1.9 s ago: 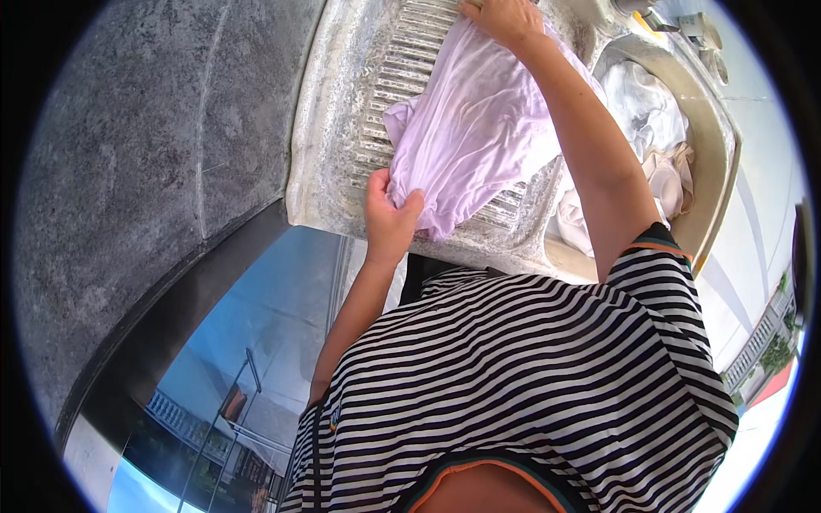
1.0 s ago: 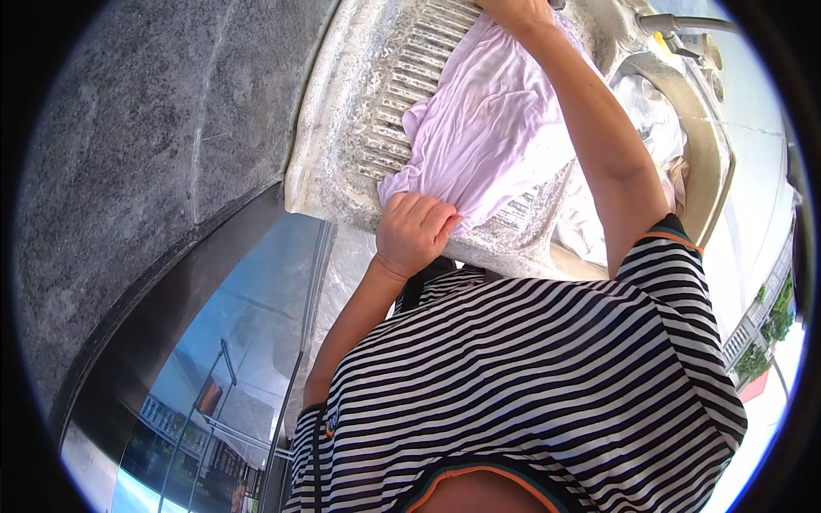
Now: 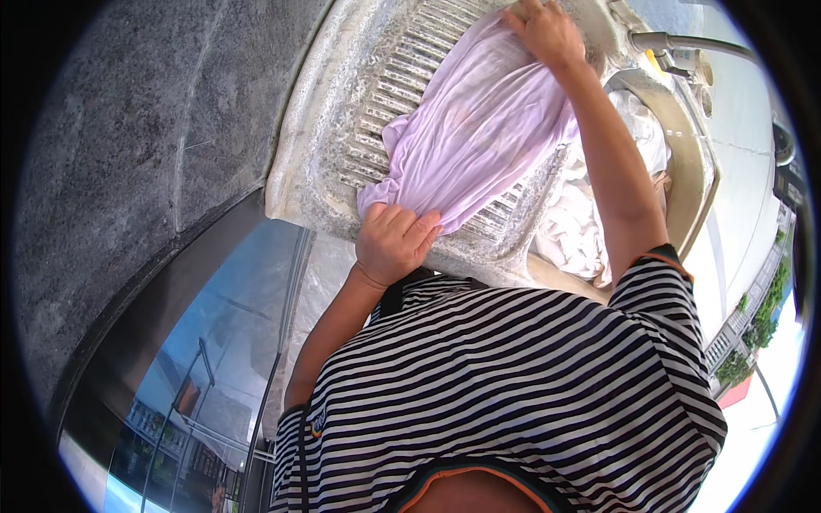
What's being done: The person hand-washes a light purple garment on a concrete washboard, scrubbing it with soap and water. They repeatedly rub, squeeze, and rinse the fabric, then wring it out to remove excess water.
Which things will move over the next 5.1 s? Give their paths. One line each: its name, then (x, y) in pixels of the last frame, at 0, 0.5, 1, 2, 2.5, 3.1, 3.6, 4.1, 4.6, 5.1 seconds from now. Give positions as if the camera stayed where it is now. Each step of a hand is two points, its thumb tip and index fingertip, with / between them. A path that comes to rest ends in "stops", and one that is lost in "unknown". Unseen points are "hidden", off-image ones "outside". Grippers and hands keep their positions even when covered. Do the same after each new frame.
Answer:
light purple garment: (475, 124) (472, 134) (479, 136) (479, 119) (498, 132) (554, 172) (525, 172) (559, 155) (511, 148) (516, 168)
pink and cream scrub brush: (520, 12) (485, 10) (415, 59) (500, 6) outside stops
left hand: (438, 227)/(437, 215) (434, 230)/(431, 222) (435, 227)/(431, 220) (437, 227)/(432, 219) (439, 133)/(419, 97) (454, 45)/(492, 91) (493, 72)/(521, 87) (543, 143)/(508, 109) (492, 65)/(515, 68) (490, 67)/(515, 80)
right hand: (504, 12)/outside (459, 27)/(472, 2) (388, 78)/(397, 52) outside (574, 41)/(571, 37) (400, 225)/(442, 211) (525, 83)/(525, 100) (638, 127)/(626, 116) (534, 37)/(523, 64) (522, 54)/(524, 78)

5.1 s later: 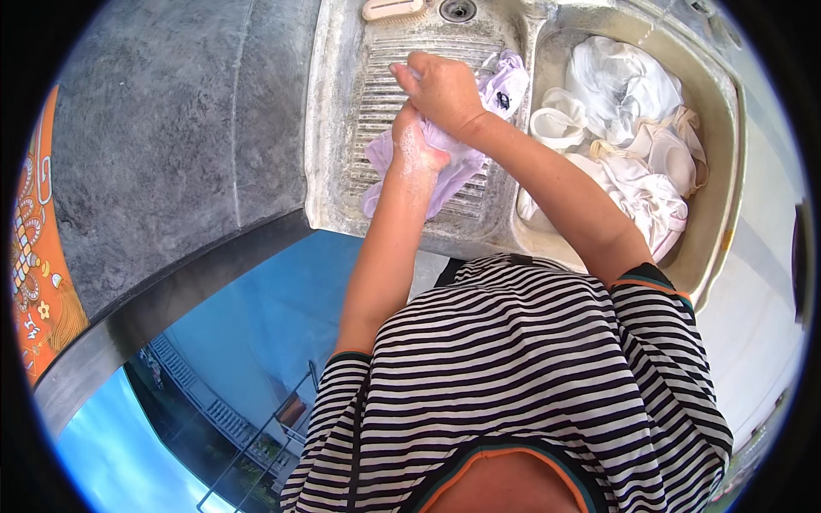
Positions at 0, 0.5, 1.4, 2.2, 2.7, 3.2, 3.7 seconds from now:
light purple garment: (459, 149) (437, 159) (444, 174) (412, 133) (451, 140) (435, 126) (383, 112)
left hand: (412, 83)/(440, 82) (368, 68)/(398, 83) (387, 92)/(420, 87) (353, 115)/(371, 102) (403, 81)/(438, 75) (395, 83)/(398, 86) (326, 113)/(318, 98)
right hand: (392, 70)/(416, 81) (415, 136)/(442, 119) (370, 120)/(397, 116) (481, 101)/(489, 85) (386, 66)/(412, 71) (402, 50)/(420, 40) (380, 67)/(380, 28)

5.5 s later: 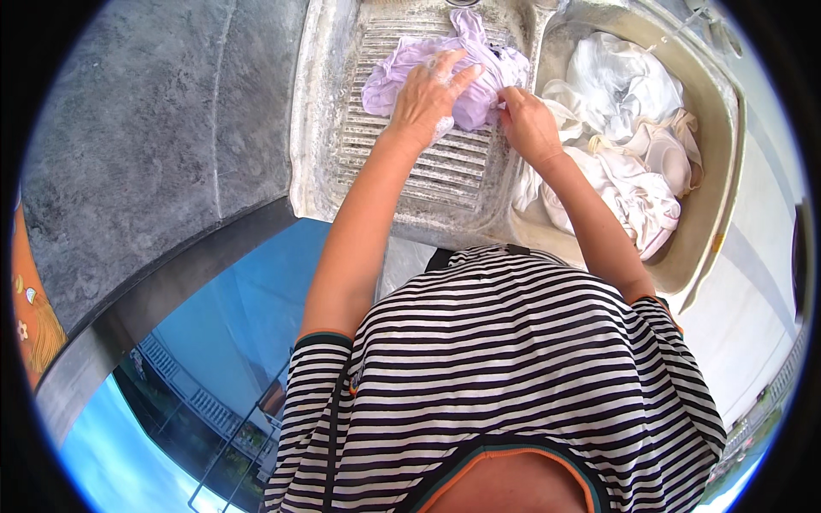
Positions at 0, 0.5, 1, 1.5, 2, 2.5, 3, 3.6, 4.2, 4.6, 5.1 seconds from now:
light purple garment: (462, 80) (448, 71) (447, 111) (434, 113) (434, 73) (434, 106) (441, 104) (398, 98) (444, 81) (441, 108) (431, 106)
left hand: (440, 86)/(469, 66) (343, 70)/(357, 65) (407, 71)/(434, 64) (353, 67)/(370, 77) (376, 77)/(396, 68) (383, 71)/(418, 65) (398, 99)/(402, 90) (292, 76)/(311, 70) (369, 72)/(394, 73) (387, 83)/(409, 85) (409, 75)/(398, 68)
right hand: (501, 113)/(501, 93) (578, 53)/(566, 51) (378, 41)/(404, 53) (412, 75)/(432, 66) (456, 19)/(447, 37) (374, 47)/(395, 56) (402, 35)/(423, 31) (451, 90)/(448, 77) (351, 122)/(367, 118) (431, 45)/(458, 47) (413, 66)/(409, 43)

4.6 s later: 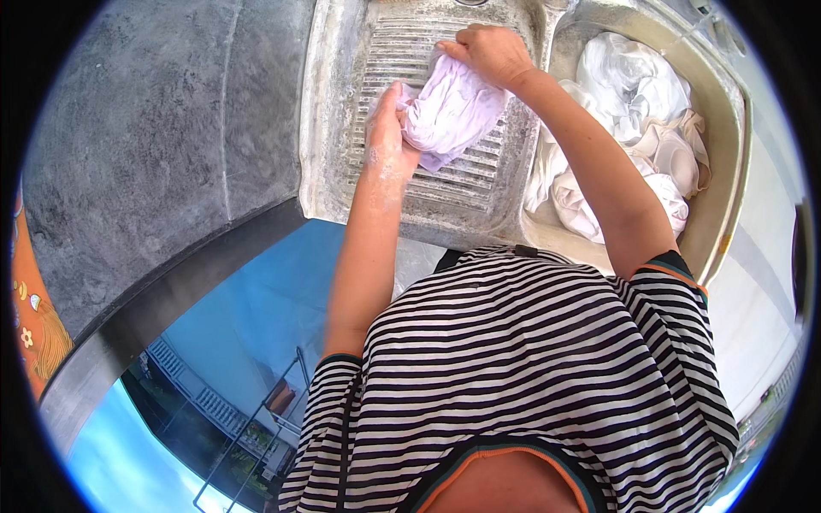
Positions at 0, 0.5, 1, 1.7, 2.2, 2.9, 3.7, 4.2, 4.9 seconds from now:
light purple garment: (452, 109) (443, 107) (442, 99) (446, 119) (400, 104) (433, 114) (408, 97) (426, 124) (436, 120)
left hand: (398, 84)/(419, 85) (422, 76)/(410, 69) (364, 78)/(397, 75) (405, 88)/(408, 85) (294, 67)/(307, 61) (366, 72)/(387, 76) (332, 77)/(352, 66) (343, 68)/(368, 61) (381, 66)/(411, 67)
right hand: (441, 45)/(468, 47) (426, 67)/(421, 44) (351, 139)/(387, 130) (405, 53)/(439, 68) (426, 90)/(422, 75) (330, 159)/(357, 152) (419, 34)/(423, 48) (387, 85)/(403, 63) (361, 53)/(390, 71)

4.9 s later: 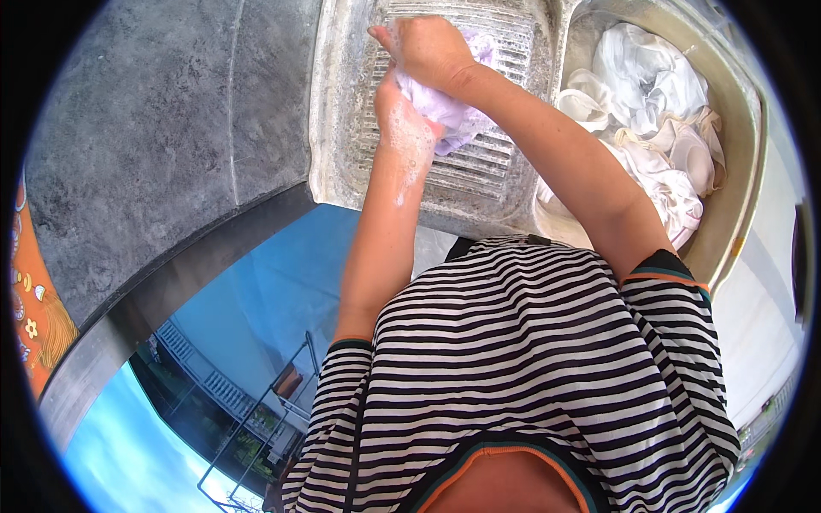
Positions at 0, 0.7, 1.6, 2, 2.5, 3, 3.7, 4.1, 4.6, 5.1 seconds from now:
light purple garment: (446, 109) (436, 113) (452, 139) (450, 107) (472, 106) (450, 126) (430, 94) (455, 127) (446, 92) (457, 128)
left hand: (388, 54)/(419, 55) (413, 76)/(401, 75) (377, 57)/(412, 54) (374, 60)/(396, 61) (381, 60)/(401, 63) (389, 55)/(418, 63) (347, 61)/(371, 51) (399, 64)/(423, 54) (390, 50)/(420, 53) (397, 55)/(430, 50)
right hand: (368, 41)/(398, 59) (350, 55)/(377, 52) (357, 76)/(386, 86) (408, 55)/(437, 55) (369, 109)/(393, 108) (385, 70)/(412, 73) (423, 46)/(421, 62) (373, 61)/(401, 67) (428, 16)/(437, 35) (379, 51)/(410, 62)

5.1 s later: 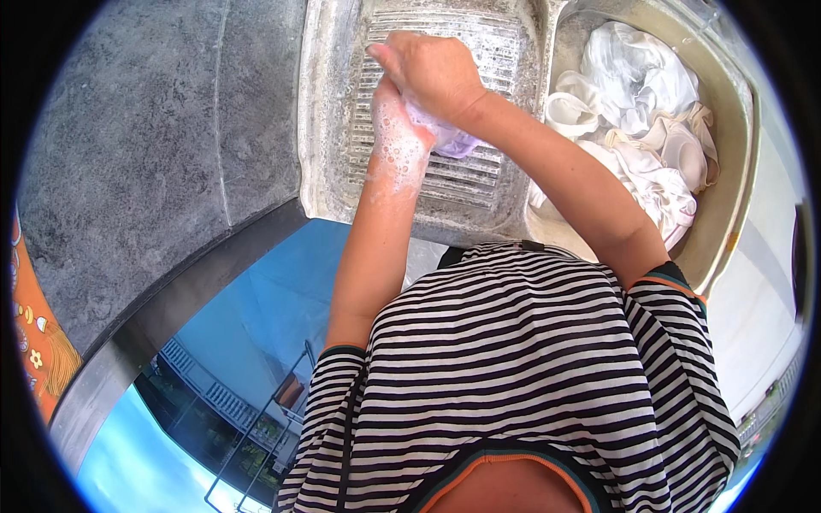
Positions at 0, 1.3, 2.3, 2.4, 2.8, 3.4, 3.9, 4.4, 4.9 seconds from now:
light purple garment: (449, 135) (428, 109) (457, 101) (434, 120) (474, 90) (407, 105) (451, 95) (439, 127) (398, 92)
left hand: (387, 61)/(421, 55) (371, 67)/(410, 63) (367, 73)/(394, 78) (378, 64)/(414, 61) (379, 73)/(410, 70) (352, 51)/(346, 50) (376, 74)/(392, 72) (387, 64)/(417, 63) (311, 83)/(334, 63)
right hand: (368, 59)/(400, 69) (360, 57)/(392, 78) (348, 142)/(376, 133) (368, 66)/(393, 76) (357, 96)/(382, 97) (410, 109)/(415, 76) (367, 113)/(374, 105) (381, 67)/(394, 64) (463, 76)/(466, 54)

